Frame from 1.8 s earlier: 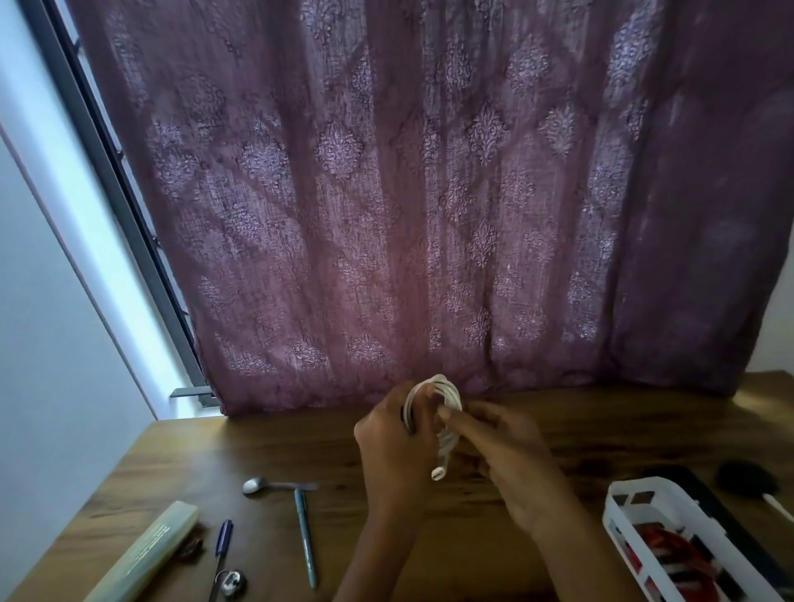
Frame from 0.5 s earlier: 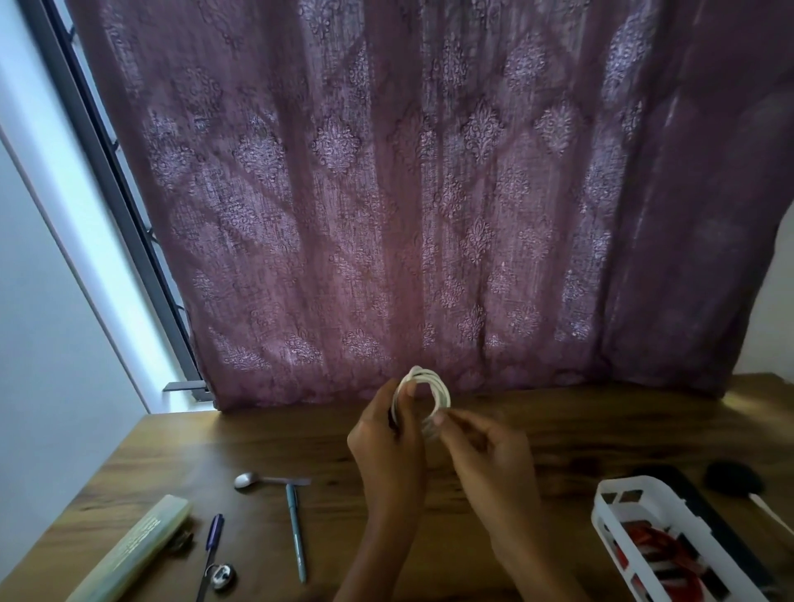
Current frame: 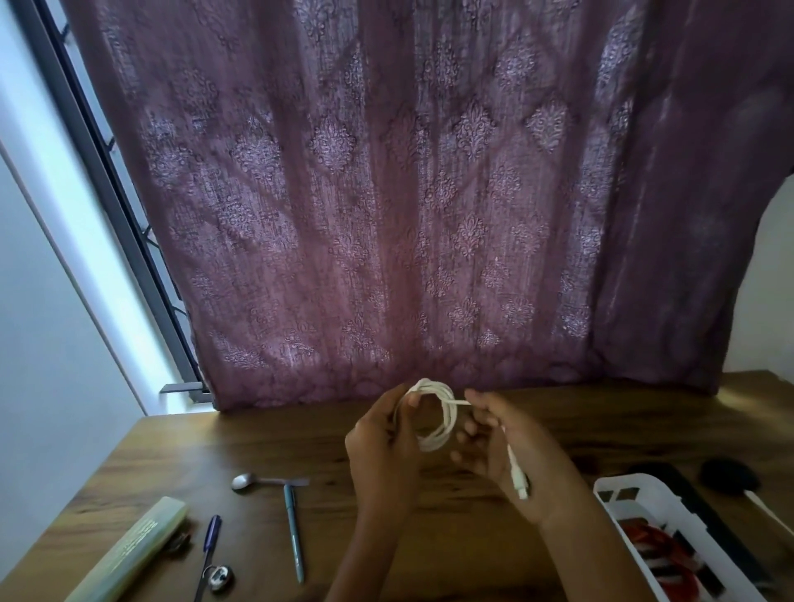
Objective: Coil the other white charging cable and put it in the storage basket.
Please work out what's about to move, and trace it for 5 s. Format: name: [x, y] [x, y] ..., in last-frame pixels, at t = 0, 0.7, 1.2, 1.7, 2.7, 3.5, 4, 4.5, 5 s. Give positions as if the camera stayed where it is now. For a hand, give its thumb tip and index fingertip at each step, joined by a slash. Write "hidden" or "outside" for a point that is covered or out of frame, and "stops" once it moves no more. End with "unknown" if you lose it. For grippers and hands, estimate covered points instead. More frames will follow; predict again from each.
white coiled charging cable: [431, 413] [442, 430] [456, 430] [446, 432] [554, 510] [604, 526] [583, 526] outside outside
white plastic storage basket: [676, 546] [676, 546] [676, 546] [676, 546] [676, 546] [676, 546] [676, 546] outside outside
left hand: [410, 391]/[421, 384] [441, 407]/[455, 394] [444, 406]/[463, 407] [427, 405]/[442, 403] [567, 483]/[575, 477] [639, 540]/[609, 502] [642, 549]/[613, 510] [682, 586]/[646, 544] outside
right hand: [461, 392]/[474, 423] [456, 406]/[460, 414] [479, 406]/[463, 404] [460, 437]/[440, 427] [590, 517]/[578, 515] [659, 514]/[663, 524] [654, 511]/[645, 513] [731, 590]/[729, 555] outside

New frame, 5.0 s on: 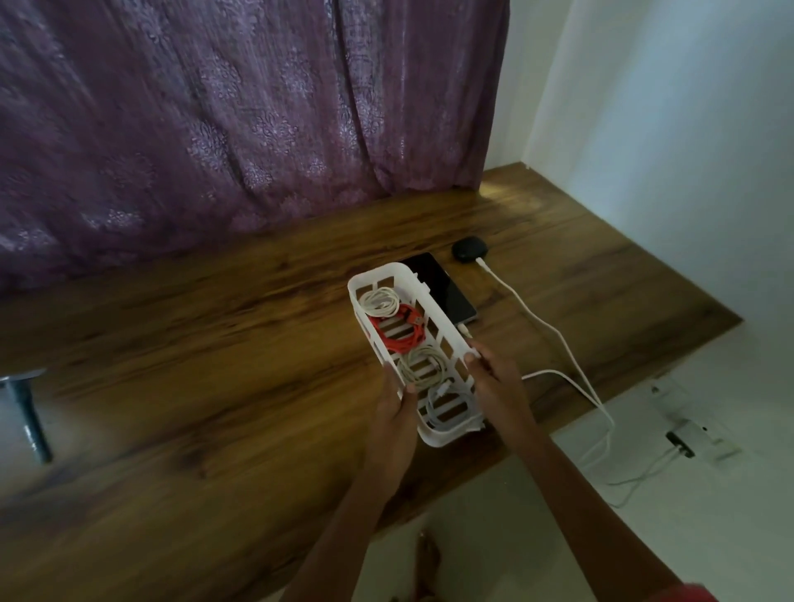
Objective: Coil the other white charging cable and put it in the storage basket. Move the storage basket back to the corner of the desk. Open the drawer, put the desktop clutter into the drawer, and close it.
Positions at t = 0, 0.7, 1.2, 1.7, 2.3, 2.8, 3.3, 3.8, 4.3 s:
white plastic storage basket: [416, 351] [553, 231] [628, 209] [619, 215] [619, 213] [597, 227] stops
left hand: [412, 378]/[400, 349] [559, 254]/[547, 226] [644, 223]/[631, 210] [632, 235]/[622, 213] [641, 226]/[617, 219] [552, 236]/[511, 207] [136, 449]/[55, 411] outside outside
right hand: [468, 354]/[460, 344] [620, 226]/[611, 223] [675, 208]/[672, 195] [657, 248]/[668, 235] [645, 244]/[657, 230] [583, 221]/[581, 228] [213, 365]/[219, 364] outside outside

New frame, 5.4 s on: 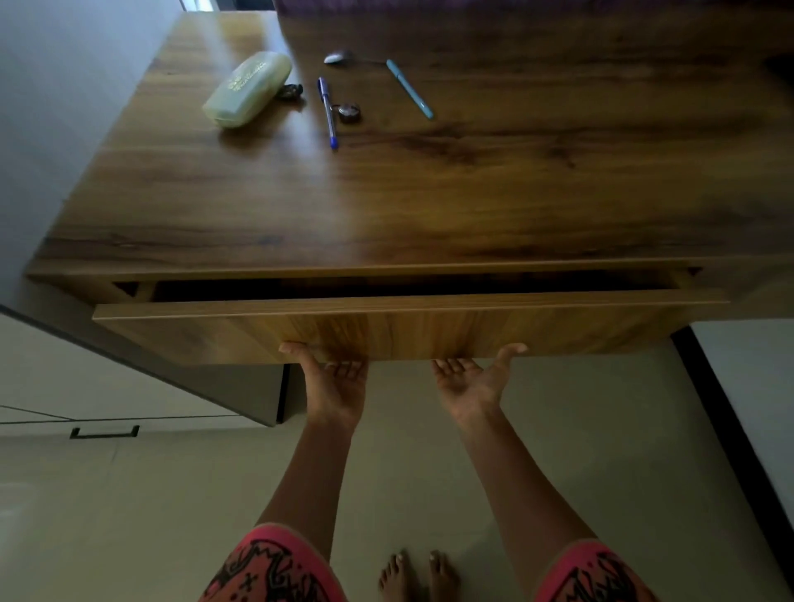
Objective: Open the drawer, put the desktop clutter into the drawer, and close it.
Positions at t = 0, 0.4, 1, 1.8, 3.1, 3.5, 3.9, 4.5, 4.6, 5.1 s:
wooden desk drawer: [409, 325] [414, 374] [416, 446] [387, 421] stops
pale green plastic case: [247, 88] [247, 88] [247, 88] [247, 88] [247, 88] [250, 88] [230, 145] [461, 470] [491, 485] [594, 511]
light blue pen: [409, 88] [409, 88] [409, 88] [409, 88] [409, 88] [413, 104] [443, 175] [622, 444] [629, 445] [617, 450]
left hand: [288, 338]/[341, 351] [277, 443]/[339, 441] outside outside [270, 117]/[202, 83] [247, 118]/[192, 98] [248, 192]/[192, 182] [492, 519]/[413, 499] [524, 528]/[439, 508] [639, 569]/[527, 495]
right hand: [517, 337]/[452, 356] [539, 438]/[462, 437] outside outside [394, 108]/[405, 92] [423, 120]/[421, 108] [453, 192]/[457, 179] [652, 510]/[656, 496] [667, 511]/[666, 494] [678, 512]/[678, 502]

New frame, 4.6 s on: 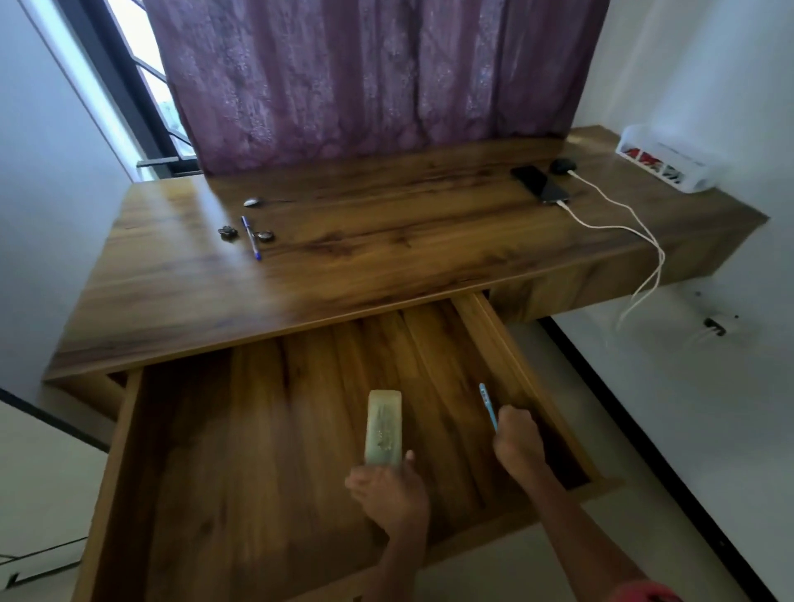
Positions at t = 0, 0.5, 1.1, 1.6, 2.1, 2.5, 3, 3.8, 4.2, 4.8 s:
pale green plastic case: [383, 432] [445, 434] [456, 433] [446, 436] stops
light blue pen: [489, 408] [490, 418] [490, 415] [514, 418] stops
ballpoint pen with dark blue cap: [251, 237] [251, 237] [251, 237] [251, 237] [251, 237] [248, 232] [283, 261] [377, 444] stops
small dark metal trinket: [227, 232] [227, 232] [227, 232] [227, 232] [227, 232] [233, 232] [233, 273] [338, 469] [339, 462] [339, 462]
round silver keychain: [264, 236] [264, 236] [264, 236] [264, 236] [264, 236] hidden hidden [388, 461] [366, 444] [261, 493]
left hand: [412, 457]/[362, 466] [485, 467]/[421, 448] [479, 452]/[442, 449] [317, 339]/[305, 347] [242, 270]/[213, 257] [236, 234]/[224, 220] [232, 275]/[228, 264] [334, 478]/[333, 451] [315, 479]/[311, 449] [210, 550]/[207, 526]
right hand: [494, 428]/[495, 421] [506, 431]/[507, 426] [501, 422]/[500, 423] [370, 315]/[373, 319] [245, 256]/[263, 227] [259, 243]/[264, 242] [276, 265]/[285, 271] [374, 459]/[378, 468] [352, 449]/[349, 435] [251, 498]/[261, 491]

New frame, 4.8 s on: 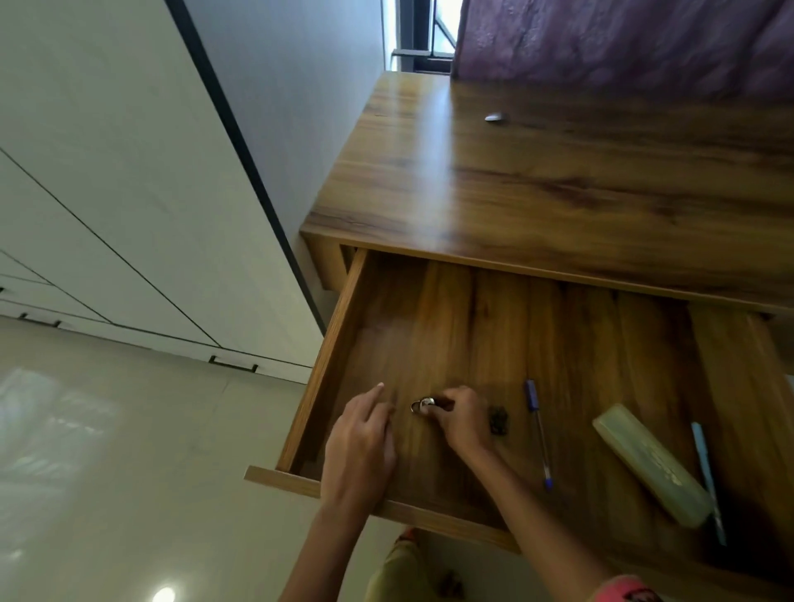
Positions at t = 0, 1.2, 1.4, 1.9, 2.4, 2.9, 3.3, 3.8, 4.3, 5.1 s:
wooden desk drawer: [533, 478] [533, 478] [533, 478] [533, 478] [533, 478] [533, 478] [533, 478] [533, 478] [533, 478] [527, 505]
small steel spoon: [504, 119] [504, 119] [504, 120] [514, 117] [495, 172] [394, 352] [381, 359] [378, 366] stops
left hand: [390, 432]/[393, 412] [481, 148]/[464, 132] [487, 149]/[467, 136] [485, 148]/[464, 146] [483, 231]/[459, 216] [366, 368]/[363, 358] [357, 379]/[359, 376] [354, 379]/[351, 375] [375, 458]/[376, 430] [425, 538]/[428, 459]
right hand: [421, 405]/[428, 403] [513, 147]/[524, 126] [516, 120]/[520, 125] [525, 138]/[526, 137] [514, 201]/[512, 203] [388, 360]/[386, 362] [383, 367]/[379, 369] [398, 365]/[398, 370] [514, 493]/[512, 480] [483, 531]/[564, 479]

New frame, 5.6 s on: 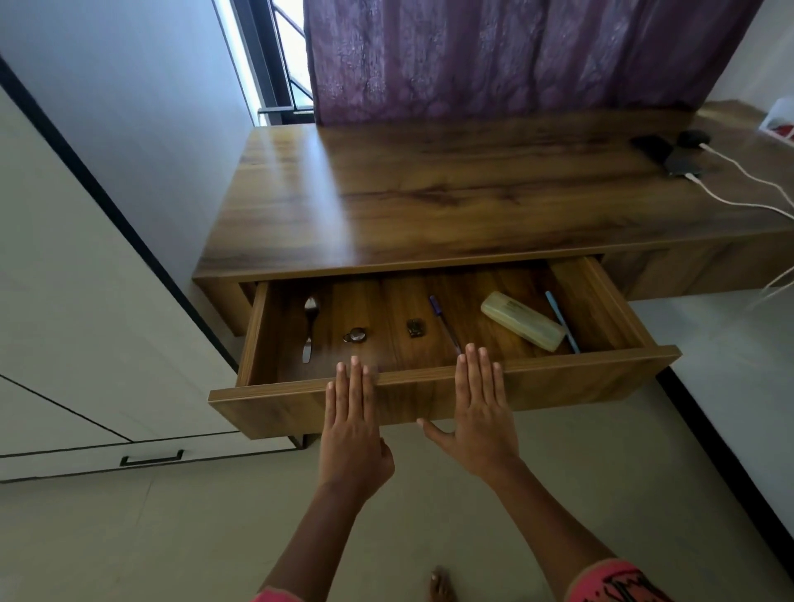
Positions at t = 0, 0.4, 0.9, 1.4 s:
wooden desk drawer: [447, 375] [432, 335] [424, 314] [426, 318]
left hand: [377, 447]/[363, 373] [377, 370]/[359, 309] [380, 319]/[355, 268] [393, 305]/[357, 261]
right hand: [418, 416]/[465, 349] [409, 342]/[448, 289] [406, 297]/[441, 254] [401, 302]/[435, 260]

